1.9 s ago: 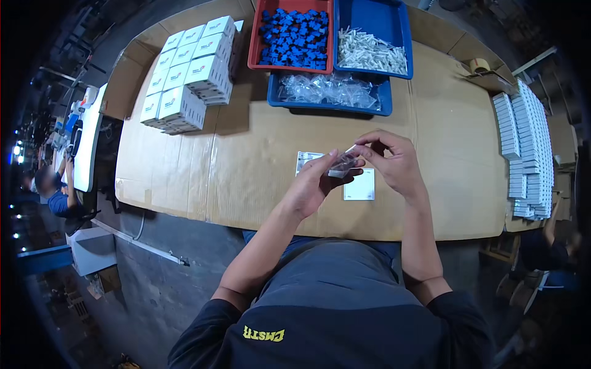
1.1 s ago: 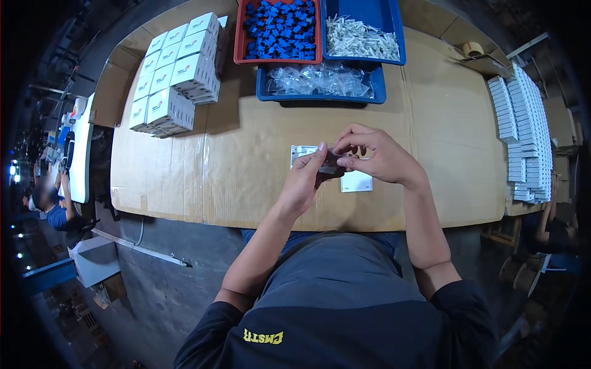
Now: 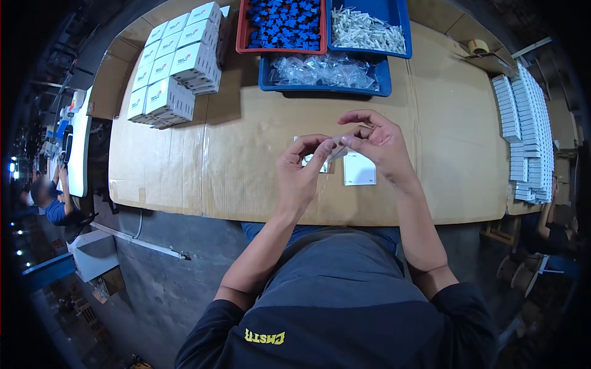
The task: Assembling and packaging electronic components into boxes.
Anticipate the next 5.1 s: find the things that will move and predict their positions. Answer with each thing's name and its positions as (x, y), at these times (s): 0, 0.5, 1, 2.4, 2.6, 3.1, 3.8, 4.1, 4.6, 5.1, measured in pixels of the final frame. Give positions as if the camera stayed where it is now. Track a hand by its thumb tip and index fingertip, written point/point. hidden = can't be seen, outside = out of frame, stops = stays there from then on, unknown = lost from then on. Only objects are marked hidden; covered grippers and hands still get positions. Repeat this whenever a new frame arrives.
small clear plastic bag: (337, 148) (337, 146) (340, 146) (335, 152) (330, 148) (326, 146) (323, 143) (328, 141) (335, 139) (325, 143)
left hand: (328, 144)/(328, 139) (325, 142)/(324, 138) (326, 140)/(327, 135) (332, 148)/(330, 144) (326, 144)/(329, 140) (311, 139)/(317, 137) (313, 142)/(314, 137) (327, 151)/(323, 135) (327, 152)/(325, 137) (319, 155)/(319, 143)
right hand: (346, 138)/(345, 119) (348, 141)/(344, 134) (351, 140)/(349, 135) (341, 148)/(338, 144) (341, 148)/(340, 143) (340, 154)/(339, 149) (331, 147)/(332, 131) (339, 141)/(341, 126) (342, 143)/(343, 125) (338, 143)/(333, 132)

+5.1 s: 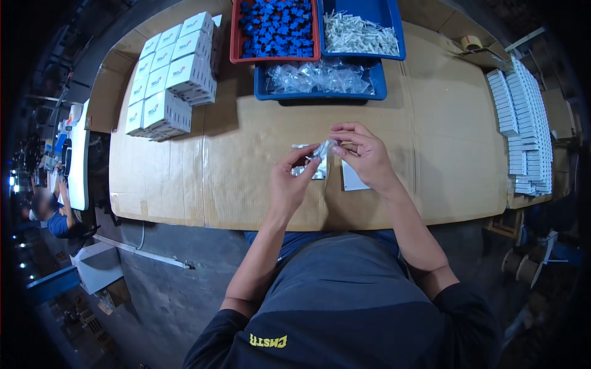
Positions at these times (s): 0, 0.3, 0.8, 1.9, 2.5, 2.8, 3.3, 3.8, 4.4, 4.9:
small clear plastic bag: (323, 149) (317, 155) (311, 164) (311, 164) (321, 166) stops
white square plastic box base: (309, 161) (309, 161) (309, 161) (308, 163) (315, 162) (317, 163) (323, 166) stops
small blue connector: hidden hidden hidden hidden hidden hidden hidden outside (343, 78) (341, 141)
left hand: (318, 161)/(317, 150) (311, 159)/(311, 150) (303, 168)/(301, 162) (299, 185)/(303, 169) (310, 184)/(307, 157) (315, 183)/(292, 145) (319, 182)/(300, 148) stops
right hand: (336, 149)/(331, 138) (332, 148)/(327, 143) (321, 163)/(322, 158) (325, 168)/(323, 164) (335, 155)/(333, 151) (330, 95)/(328, 90) outside outside (343, 85)/(348, 77) (347, 143)/(343, 130)

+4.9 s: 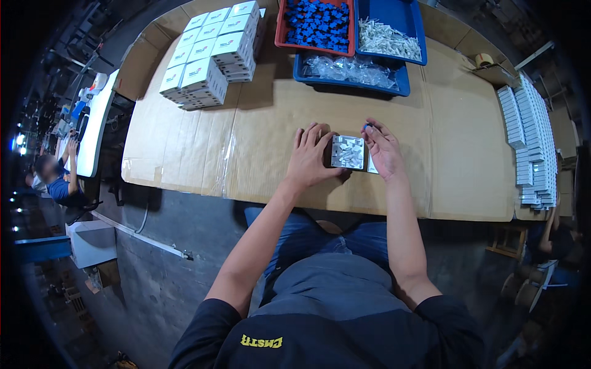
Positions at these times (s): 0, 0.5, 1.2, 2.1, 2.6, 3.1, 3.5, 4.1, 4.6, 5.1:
small clear plastic bag: (348, 153) (348, 153) hidden (330, 148) (326, 166) (334, 165) (338, 176) (343, 178) (354, 176) (351, 175)
white square plastic box base: (348, 152) (346, 151) (346, 150) (329, 147) (326, 166) (336, 168) (339, 177) (344, 180) (356, 178) (353, 176)
white square plastic lid with logo: (377, 161) (377, 161) (377, 161) (391, 156) (385, 157) (391, 161) (404, 173) (380, 160) (361, 160) (352, 164)
small blue connector: (368, 127) (342, 138) (339, 140) (318, 134) (342, 158) (355, 173) (355, 191) (360, 193) (370, 190) (369, 188)
left hand: (341, 169)/(332, 133) (343, 168)/(331, 132) (343, 167)/(331, 132) (329, 159)/(318, 129) (306, 158)/(327, 142) (305, 156)/(345, 154) (313, 158)/(353, 157) (316, 160)/(358, 169) (329, 158)/(365, 165) (333, 158)/(366, 163)
right hand: (373, 129)/(370, 118) (346, 145)/(343, 134) (340, 148)/(337, 138) (392, 163)/(391, 155) (389, 167)/(392, 143) (389, 193)/(390, 141) (433, 184)/(389, 152) (399, 147)/(368, 137) (366, 165)/(351, 147) (354, 168)/(344, 161)

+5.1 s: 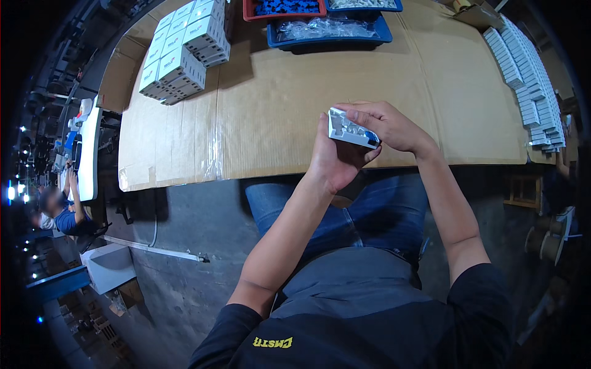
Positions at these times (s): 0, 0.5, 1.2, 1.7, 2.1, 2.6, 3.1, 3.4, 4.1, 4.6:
white square plastic box base: (352, 130) (351, 131) (353, 133) (353, 134) (346, 134) (345, 137) (346, 135) (348, 133) (354, 146) (359, 147)
white square plastic lid with logo: (345, 112) (342, 113) (343, 113) (343, 114) (338, 116) (346, 125) (345, 126) (353, 130) (358, 157) (362, 158)
left hand: (325, 112)/(362, 111) (332, 113)/(360, 111) (335, 116)/(360, 115) (333, 116)/(361, 116) (323, 114)/(352, 111) (322, 114)/(353, 114) (322, 108)/(351, 110) (322, 106)/(350, 108) (356, 156)/(359, 142) (360, 159)/(364, 145)
right hand: (349, 115)/(338, 114) (343, 113)/(333, 114) (343, 112)/(339, 124) (347, 112)/(339, 123) (345, 118)/(331, 114) (350, 129)/(337, 110) (347, 141)/(336, 110) (353, 166)/(337, 110) (376, 141)/(364, 129) (371, 150)/(360, 133)

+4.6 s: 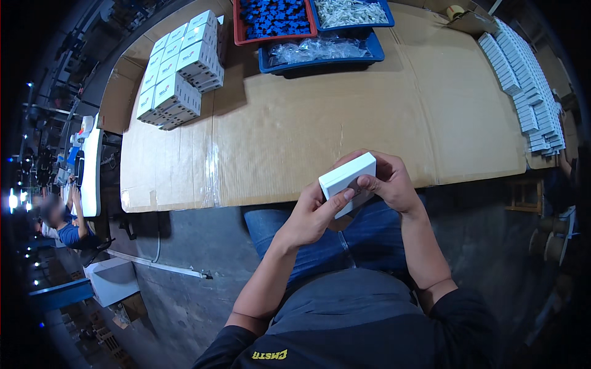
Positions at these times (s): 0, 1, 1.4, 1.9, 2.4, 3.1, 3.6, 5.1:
white square plastic box base: (348, 178) (351, 184) (351, 180) (325, 180) (340, 181) (350, 191) stops
white square plastic lid with logo: (352, 188) (357, 187) (356, 184) (328, 188) (344, 190) (354, 200) stops
left hand: (348, 191)/(354, 175) (351, 203)/(347, 192) (360, 200)/(353, 180) (335, 187)/(317, 165) (342, 201)/(335, 172) (349, 218)/(347, 183) (347, 217)/(349, 184) (353, 214)/(354, 180)
right hand: (359, 181)/(349, 163) (356, 190)/(349, 173) (366, 180)/(359, 164) (350, 188)/(345, 167) (355, 192)/(351, 159) (362, 210)/(358, 177) stops

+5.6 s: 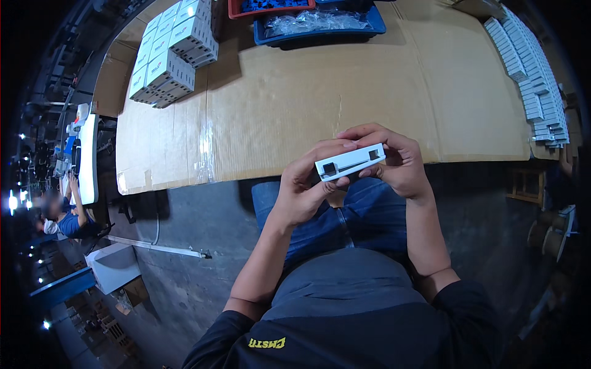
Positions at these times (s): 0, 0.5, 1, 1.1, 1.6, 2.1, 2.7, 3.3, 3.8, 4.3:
white square plastic box base: (350, 161) (352, 143) (339, 146) (339, 149) (344, 140) (346, 131) (323, 128) (340, 138) (345, 124) (351, 135)
white square plastic lid with logo: (353, 169) (352, 154) (342, 155) (341, 157) (347, 152) (346, 145) (328, 139) (341, 148) (351, 135) (355, 145)
left hand: (349, 183)/(351, 150) (344, 169)/(333, 131) (344, 166)/(334, 138) (342, 168)/(333, 144) (342, 159)/(330, 140) (335, 152)/(326, 135) (327, 149)/(314, 125) (335, 156)/(329, 140) (332, 150)/(324, 133) (343, 153)/(338, 136)
right hand: (356, 177)/(355, 150) (361, 156)/(356, 125) (355, 162)/(356, 134) (355, 163)/(357, 137) (365, 144)/(361, 121) (356, 142)/(358, 118) (343, 142)/(340, 118) (351, 145)/(346, 127) (368, 138)/(370, 113) (364, 137)/(361, 122)

